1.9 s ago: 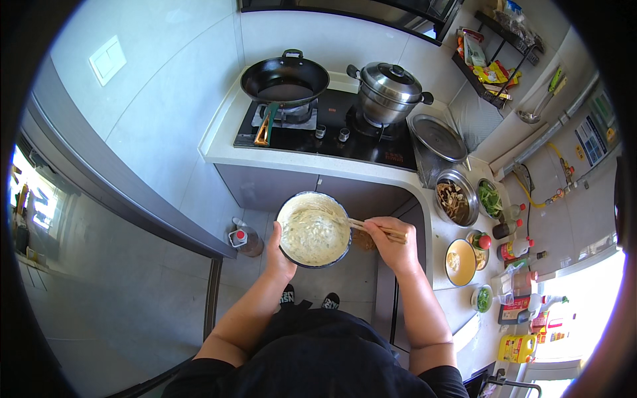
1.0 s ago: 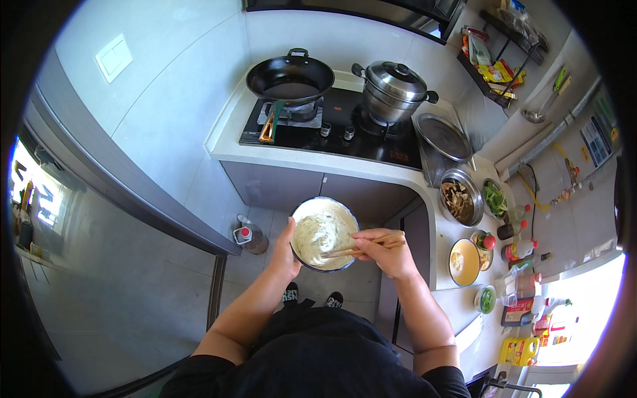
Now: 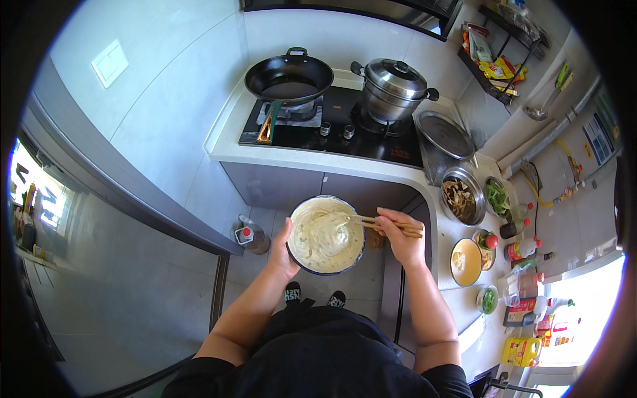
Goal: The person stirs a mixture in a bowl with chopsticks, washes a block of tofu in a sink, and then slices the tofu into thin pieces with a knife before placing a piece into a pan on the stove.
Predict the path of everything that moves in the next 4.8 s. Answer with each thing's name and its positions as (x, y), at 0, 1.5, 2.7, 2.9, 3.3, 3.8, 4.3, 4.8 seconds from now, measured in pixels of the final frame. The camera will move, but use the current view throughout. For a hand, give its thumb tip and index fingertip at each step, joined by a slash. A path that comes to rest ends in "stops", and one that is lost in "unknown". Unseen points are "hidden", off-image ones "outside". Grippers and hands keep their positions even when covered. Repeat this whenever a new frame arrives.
blue-rimmed bowl of batter: (325, 235) (323, 231) (330, 239) (320, 229) (332, 240) (329, 235) (323, 228) (336, 244)
pair of wooden chopsticks: (383, 224) (388, 231) (391, 220) (385, 233) (376, 221) (373, 238) (388, 234) (391, 217)
left hand: (286, 217)/(310, 216) (285, 211)/(311, 211) (292, 214)/(320, 217) (283, 210)/(310, 211) (295, 217)/(318, 222) (301, 214)/(317, 221) (285, 209)/(310, 212) (299, 218)/(325, 223)
right hand: (380, 218)/(379, 210) (386, 224)/(382, 218) (390, 212)/(387, 207) (383, 225)/(379, 221) (377, 211)/(374, 207) (373, 227)/(368, 226) (386, 225)/(382, 223) (395, 205)/(393, 203)

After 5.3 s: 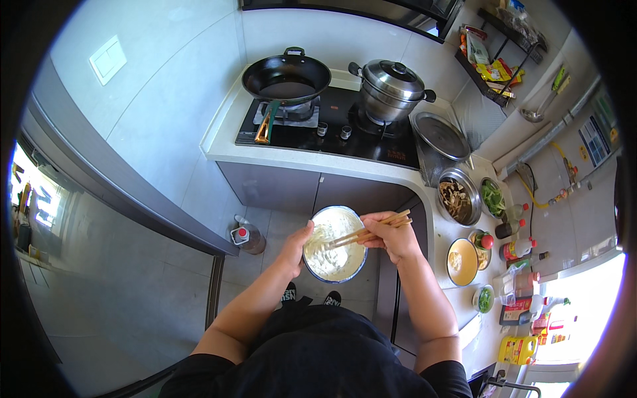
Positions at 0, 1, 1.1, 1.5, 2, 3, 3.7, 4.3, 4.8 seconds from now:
blue-rimmed bowl of batter: (334, 244) (328, 238) (321, 230) (338, 249) (331, 240) (326, 236) (330, 244) (340, 251) (325, 234)
pair of wooden chopsticks: (369, 231) (383, 220) (385, 227) (376, 218) (373, 232) (382, 215) (382, 214) (376, 218) (369, 246)
left hand: (308, 221)/(323, 228) (289, 215)/(316, 217) (284, 212)/(311, 215) (308, 223)/(324, 230) (305, 217)/(319, 226) (289, 213)/(315, 217) (293, 216)/(320, 222) (310, 225)/(327, 232) (295, 213)/(313, 221)
right hand: (367, 220)/(364, 220) (384, 208)/(382, 207) (381, 217)/(379, 216) (375, 207)/(373, 206) (369, 222)/(366, 221) (384, 204)/(382, 202) (384, 203)/(381, 202) (375, 205)/(373, 205) (363, 237)/(361, 237)

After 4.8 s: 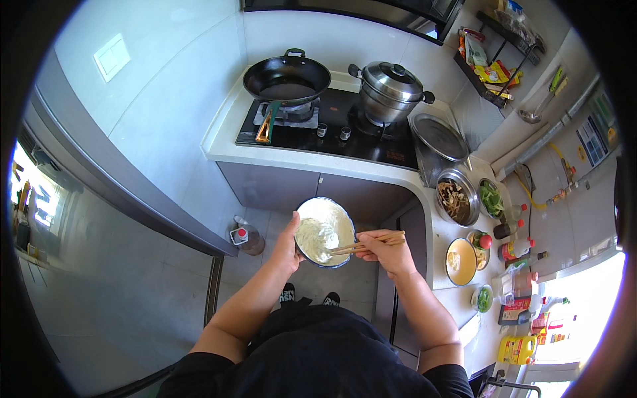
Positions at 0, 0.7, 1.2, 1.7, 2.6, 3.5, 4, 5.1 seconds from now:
blue-rimmed bowl of batter: (324, 233) (319, 230) (322, 235) (336, 247) (330, 240) (323, 235) (334, 244) (324, 231)
pair of wooden chopsticks: (367, 245) (367, 241) (382, 222) (371, 222) (382, 217) (382, 221) (371, 221) (377, 245)
left hand: (295, 212)/(312, 220) (285, 208)/(309, 213) (286, 208)/(312, 214) (311, 220)/(325, 228) (296, 214)/(319, 221) (286, 213)/(312, 216) (303, 219)/(322, 225) (291, 211)/(312, 218)
right hand: (362, 235)/(359, 235) (364, 232)/(361, 233) (384, 212)/(383, 215) (371, 212)/(369, 213) (384, 208)/(383, 209) (386, 212)/(384, 213) (370, 210)/(368, 211) (377, 234)/(373, 238)

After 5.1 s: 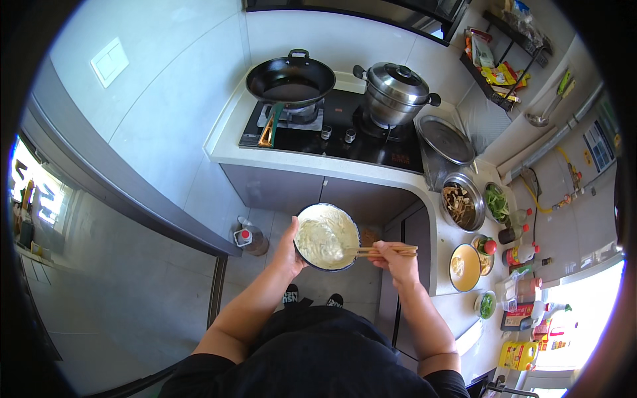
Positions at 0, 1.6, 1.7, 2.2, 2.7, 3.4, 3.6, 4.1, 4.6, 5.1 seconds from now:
blue-rimmed bowl of batter: (326, 237) (340, 241) (338, 238) (329, 237) (327, 236) (332, 241) (322, 228) (334, 245) (323, 225) (334, 231)
pair of wooden chopsticks: (379, 252) (391, 229) (394, 228) (371, 250) (389, 238) (382, 229) (376, 238) (375, 234) (362, 250) (349, 257)
left hand: (293, 217)/(315, 223) (299, 214)/(326, 218) (296, 213)/(323, 216) (298, 217)/(313, 224) (288, 216)/(315, 217) (292, 217)/(321, 219) (281, 210)/(311, 210) (295, 220)/(321, 223) (286, 222)/(306, 214) (297, 225)/(317, 217)
right hand: (379, 241)/(375, 245) (391, 228)/(388, 220) (393, 224)/(391, 220) (374, 243)/(368, 240) (389, 232)/(387, 230) (382, 223)/(380, 221) (378, 236)/(375, 233) (377, 225)/(373, 221) (361, 256)/(362, 250) (347, 257)/(351, 252)

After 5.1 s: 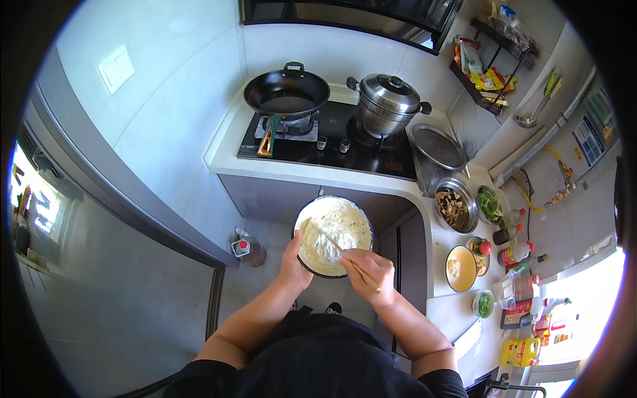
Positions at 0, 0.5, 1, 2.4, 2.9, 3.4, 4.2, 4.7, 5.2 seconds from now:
blue-rimmed bowl of batter: (332, 236) (327, 224) (348, 233) (359, 222) (342, 226) (334, 248) (319, 236) (332, 242) (335, 246)
pair of wooden chopsticks: (347, 258) (369, 259) (363, 254) (362, 237) (398, 249) (395, 250) (381, 242) (363, 216) (366, 235)
left hand: (296, 230)/(315, 223) (292, 225)/(308, 215) (316, 234)/(327, 224) (329, 226)/(344, 222) (312, 218)/(327, 219) (301, 229)/(319, 232) (287, 231)/(302, 227) (294, 235)/(313, 229) (298, 229)/(321, 228)
right hand: (346, 258)/(350, 253) (370, 256)/(370, 250) (361, 253)/(362, 247) (363, 247)/(362, 237) (395, 242)/(390, 238) (395, 244)/(392, 241) (382, 235)/(378, 234) (366, 208)/(363, 206) (366, 226)/(361, 223)

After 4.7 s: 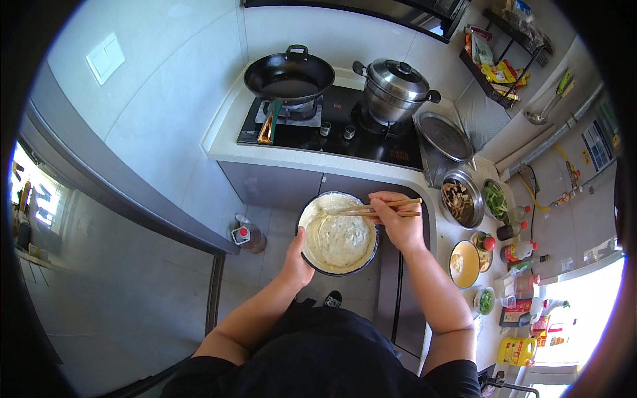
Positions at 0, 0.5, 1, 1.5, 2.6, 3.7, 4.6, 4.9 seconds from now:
blue-rimmed bowl of batter: (337, 234) (340, 238) (332, 234) (334, 235) (329, 236) (350, 234) (479, 323) (491, 335)
pair of wooden chopsticks: (371, 209) (374, 228) (390, 241) (401, 227) (386, 253) (379, 268) (477, 354) (486, 362)
left hand: (297, 227)/(317, 220) (302, 220)/(325, 219) (295, 216)/(317, 219) (291, 216)/(316, 216) (293, 217)/(315, 222) (315, 212)/(334, 215) (483, 301)/(477, 308) (496, 314)/(487, 321)
right hand: (374, 201)/(371, 199) (374, 219)/(369, 216) (387, 235)/(381, 231) (403, 219)/(399, 213) (385, 246)/(380, 245) (379, 266)/(378, 260) (476, 345)/(470, 341) (485, 353)/(484, 350)

